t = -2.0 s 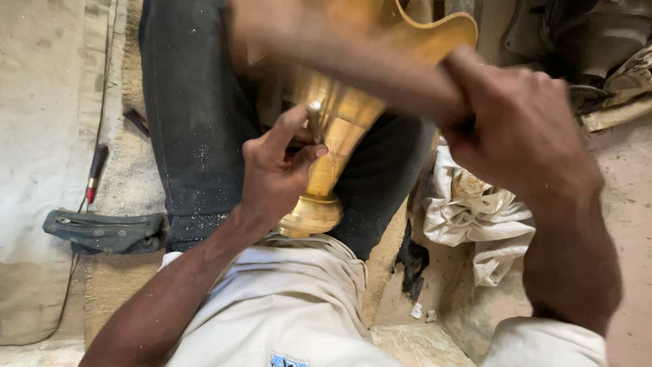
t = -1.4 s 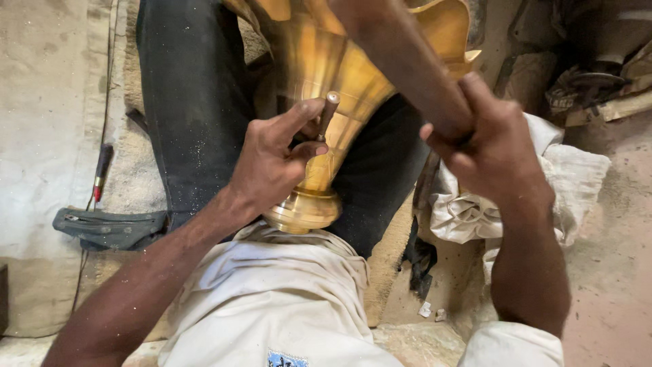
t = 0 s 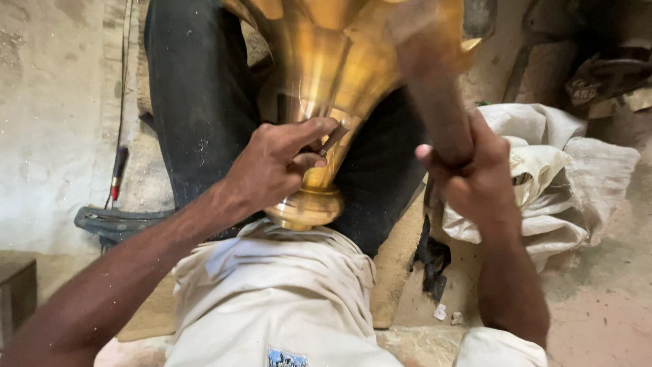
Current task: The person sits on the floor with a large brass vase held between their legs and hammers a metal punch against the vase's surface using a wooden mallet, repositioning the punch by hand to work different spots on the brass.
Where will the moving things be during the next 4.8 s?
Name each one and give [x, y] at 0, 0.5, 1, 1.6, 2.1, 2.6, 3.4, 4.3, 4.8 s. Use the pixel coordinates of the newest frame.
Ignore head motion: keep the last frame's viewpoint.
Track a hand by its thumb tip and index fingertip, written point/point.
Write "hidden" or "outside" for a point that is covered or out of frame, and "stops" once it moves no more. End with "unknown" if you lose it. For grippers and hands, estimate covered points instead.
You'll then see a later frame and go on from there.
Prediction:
wooden stick mallet: [436, 94] [436, 150] [511, 160] [418, 124] [404, 119] [393, 116] [373, 54] [382, 102] [456, 118]
metal punch: [332, 140] [374, 146] [374, 146] [363, 133] [349, 132] [326, 131] [303, 108] [325, 129] [372, 132]
left hand: [322, 162]/[336, 125] [340, 151]/[384, 137] [349, 143]/[385, 140] [342, 133]/[370, 121] [304, 148]/[351, 118] [318, 150]/[341, 112] [320, 130]/[301, 84] [330, 142]/[330, 106] [346, 142]/[382, 121]
right hand: [429, 152]/[433, 127] [406, 186]/[432, 174] [422, 182]/[448, 172] [441, 170]/[453, 148] [442, 164]/[450, 148] [444, 164]/[452, 137] [468, 66]/[467, 35] [457, 123]/[458, 90] [414, 163]/[449, 155]

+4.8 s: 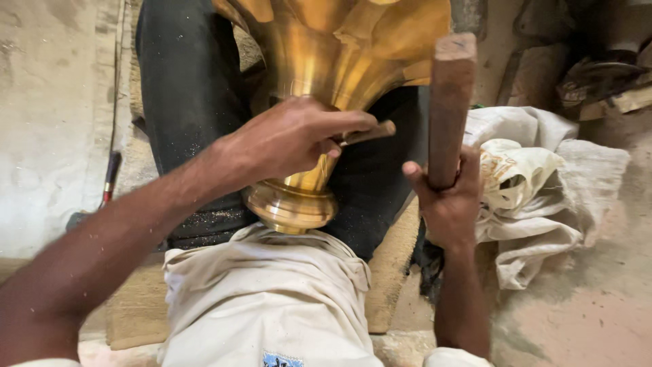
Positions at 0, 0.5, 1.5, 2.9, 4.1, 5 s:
wooden stick mallet: [448, 120] [475, 153] [395, 120] [398, 73] [503, 153] [438, 111]
metal punch: [365, 135] [367, 144] [335, 132] [317, 113] [367, 136] [323, 91]
left hand: [339, 145]/[374, 124] [339, 149]/[383, 135] [323, 150]/[344, 112] [324, 140]/[313, 93] [338, 149]/[373, 126] [332, 117]/[342, 67]
right hand: [407, 165]/[441, 158] [416, 178]/[431, 173] [433, 168]/[448, 131] [439, 111]/[450, 81] [427, 183]/[440, 185] [447, 158]/[466, 142]

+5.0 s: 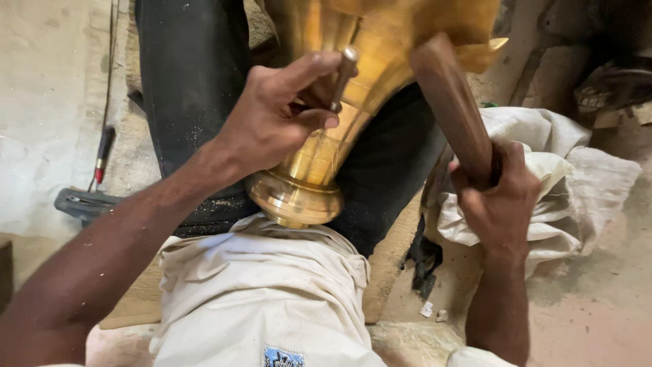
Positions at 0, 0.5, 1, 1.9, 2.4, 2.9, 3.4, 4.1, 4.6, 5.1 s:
wooden stick mallet: [456, 110] [444, 73] [449, 82] [451, 121] [456, 114] [490, 50] [498, 80] [508, 127] [463, 117] [436, 65]
metal punch: [341, 82] [350, 100] [338, 101] [375, 114] [351, 89] [339, 88] [352, 86] [383, 109] [311, 87] [322, 99]
left hand: [348, 110]/[366, 56] [352, 112]/[367, 71] [340, 118]/[347, 75] [333, 118]/[388, 96] [346, 106]/[372, 68] [344, 115]/[347, 66] [353, 111]/[369, 60] [348, 120]/[394, 94] [325, 114]/[328, 68] [333, 123]/[325, 70]
right hand: [460, 160]/[482, 146] [527, 109]/[539, 83] [522, 120]/[534, 85] [460, 170]/[486, 152] [458, 166]/[484, 147] [538, 103]/[578, 61] [522, 136]/[552, 111] [455, 183]/[477, 170] [454, 171]/[490, 139] [535, 105]/[541, 64]

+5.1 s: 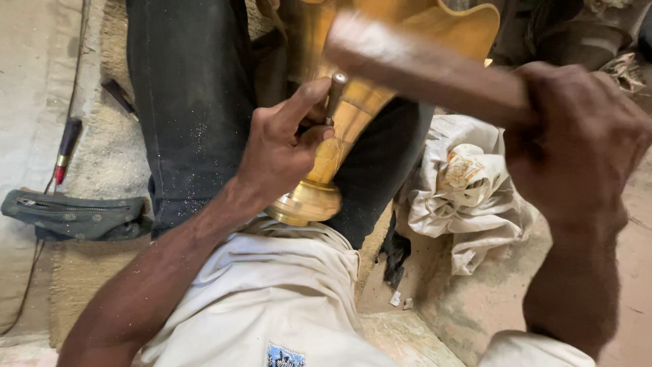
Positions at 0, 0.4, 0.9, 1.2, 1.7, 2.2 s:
wooden stick mallet: [433, 74] [433, 96] [469, 147] [429, 178] [431, 192] [458, 167]
metal punch: [333, 100] [339, 107] [371, 122] [379, 152] [382, 154] [378, 137]
left hand: [339, 122]/[341, 72] [343, 123]/[351, 86] [336, 125]/[398, 102] [348, 145]/[408, 149] [361, 151]/[423, 155] [355, 137]/[419, 128]
right hand: [513, 113]/[523, 80] [513, 138]/[530, 98] [463, 181]/[490, 158] [417, 205]/[445, 193] [409, 204]/[434, 205] [441, 185]/[468, 167]

